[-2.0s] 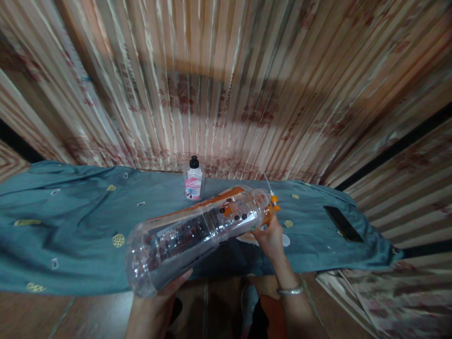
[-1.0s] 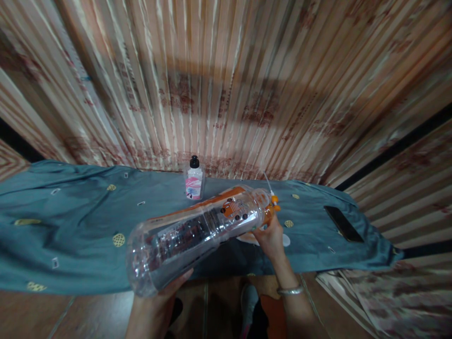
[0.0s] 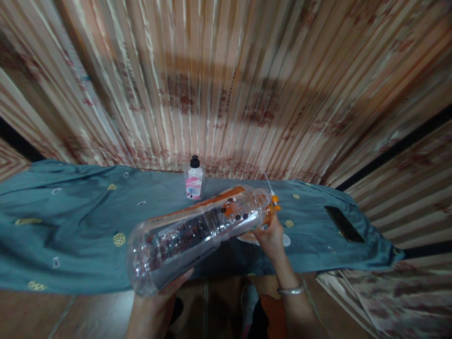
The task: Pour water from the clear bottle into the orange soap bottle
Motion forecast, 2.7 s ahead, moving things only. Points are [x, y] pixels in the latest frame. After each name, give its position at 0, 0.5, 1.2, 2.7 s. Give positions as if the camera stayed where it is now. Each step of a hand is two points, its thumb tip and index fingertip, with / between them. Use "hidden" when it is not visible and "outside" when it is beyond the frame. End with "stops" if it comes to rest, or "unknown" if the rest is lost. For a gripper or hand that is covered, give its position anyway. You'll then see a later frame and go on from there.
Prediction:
left hand: [196, 259]/[167, 229] [187, 258]/[162, 239] [195, 257]/[163, 227] [196, 258]/[163, 226]

